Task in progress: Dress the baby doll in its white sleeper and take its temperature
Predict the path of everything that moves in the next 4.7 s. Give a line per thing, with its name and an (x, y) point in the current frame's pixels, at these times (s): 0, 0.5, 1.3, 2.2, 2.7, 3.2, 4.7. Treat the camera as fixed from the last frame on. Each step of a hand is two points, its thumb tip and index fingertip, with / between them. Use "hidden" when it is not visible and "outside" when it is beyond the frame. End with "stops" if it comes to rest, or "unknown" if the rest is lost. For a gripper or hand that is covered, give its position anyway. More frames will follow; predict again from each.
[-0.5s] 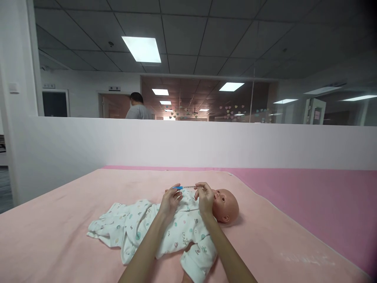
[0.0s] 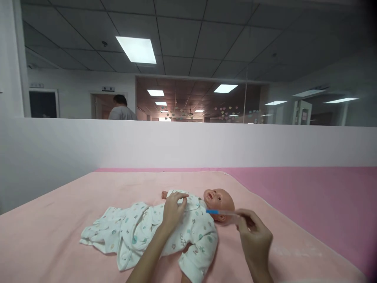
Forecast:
glass thermometer with blue end: (224, 213) (242, 242) (247, 246) stops
left hand: (186, 199)/(190, 197) (199, 205)/(201, 206) (195, 203)/(198, 204) (194, 207)/(197, 203) (194, 207)/(198, 202) (192, 207)/(197, 206) (184, 210)/(185, 206)
right hand: (241, 218)/(237, 214) (251, 247)/(247, 247) (200, 206)/(194, 201) (200, 206)/(196, 202) (200, 206)/(197, 202) (202, 207)/(198, 208) (189, 210)/(185, 211)

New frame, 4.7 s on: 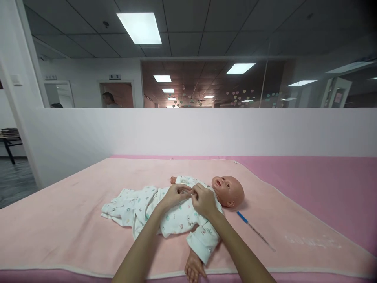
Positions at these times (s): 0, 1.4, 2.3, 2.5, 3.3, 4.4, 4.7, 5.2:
left hand: (192, 195)/(193, 191) (191, 198)/(193, 192) (191, 198)/(194, 191) (191, 199)/(194, 189) (191, 199)/(193, 190) (179, 206)/(179, 201) (178, 203)/(179, 204) (174, 203)/(180, 201)
right hand: (197, 195)/(194, 195) (196, 193)/(193, 195) (196, 196)/(192, 195) (197, 196)/(192, 193) (197, 195)/(193, 193) (183, 195)/(183, 198) stops

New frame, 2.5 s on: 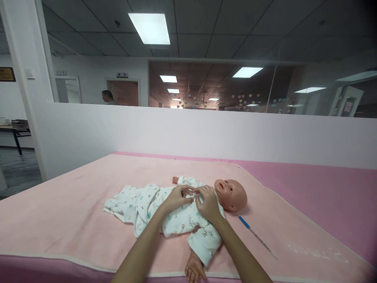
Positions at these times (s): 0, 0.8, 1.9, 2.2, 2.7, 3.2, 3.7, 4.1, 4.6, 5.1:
left hand: (193, 200)/(196, 190) (194, 200)/(196, 191) (181, 206)/(181, 201) (180, 203)/(181, 204) (176, 202)/(182, 201) (176, 202)/(181, 203) (177, 203)/(179, 202) (176, 204)/(178, 204) (175, 203)/(179, 204) (179, 200)/(179, 204)
right hand: (199, 197)/(194, 194) (199, 196)/(195, 194) (185, 195)/(186, 198) (185, 195)/(186, 198) (184, 195)/(185, 198) (183, 200)/(182, 196) (186, 198)/(183, 194) (186, 197)/(183, 196) (185, 198)/(182, 194) (181, 201)/(182, 197)

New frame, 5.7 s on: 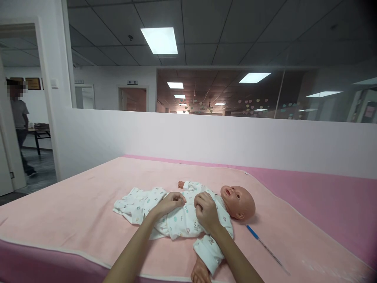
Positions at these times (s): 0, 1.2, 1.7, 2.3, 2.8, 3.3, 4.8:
glass thermometer with blue end: (266, 248) (266, 248) (257, 228) (248, 208) (192, 188) (194, 189) (195, 192)
left hand: (186, 204)/(187, 204) (186, 204)/(187, 205) (185, 203)/(187, 205) (187, 201)/(187, 202) (179, 185)/(182, 184) (183, 190)/(185, 186) (183, 188)/(185, 198)
right hand: (201, 205)/(196, 209) (264, 230)/(260, 226) unknown

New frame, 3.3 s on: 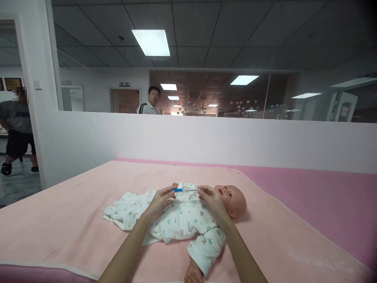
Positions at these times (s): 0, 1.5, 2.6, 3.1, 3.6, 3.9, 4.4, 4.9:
glass thermometer with blue end: (186, 190) (188, 193) hidden (223, 197) (267, 246) (258, 244) (250, 240) (250, 240)
left hand: (176, 191)/(178, 188) (176, 189)/(179, 199) (173, 187)/(180, 195) (177, 191)/(181, 199) (187, 186)/(190, 190) (208, 199)/(208, 200) (207, 203)/(211, 205) (203, 199)/(207, 200)
right hand: (199, 191)/(198, 188) (201, 189)/(201, 198) (213, 153)/(211, 175) (223, 182)/(216, 198) (263, 245)/(258, 240) (257, 243)/(253, 239) (247, 228)/(246, 224) (208, 198)/(202, 196)

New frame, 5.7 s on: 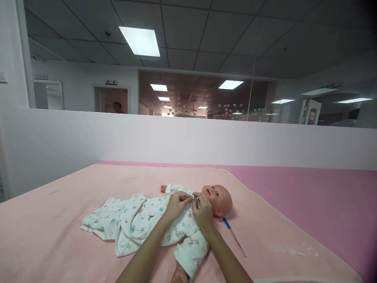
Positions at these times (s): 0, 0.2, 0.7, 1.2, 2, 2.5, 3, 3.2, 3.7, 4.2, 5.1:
left hand: (192, 198)/(194, 199) (188, 201)/(192, 199) (181, 207)/(183, 206) (181, 200)/(180, 202) (181, 204)/(184, 199) (182, 203)/(184, 201) (182, 202)/(184, 203) (181, 202)/(182, 200) (167, 214)/(169, 213) (168, 211)/(165, 211) (167, 209)/(163, 218)
right hand: (197, 200)/(192, 196) (199, 200)/(194, 198) (199, 201)/(193, 202) (185, 205)/(183, 203) (186, 201)/(185, 204) stops

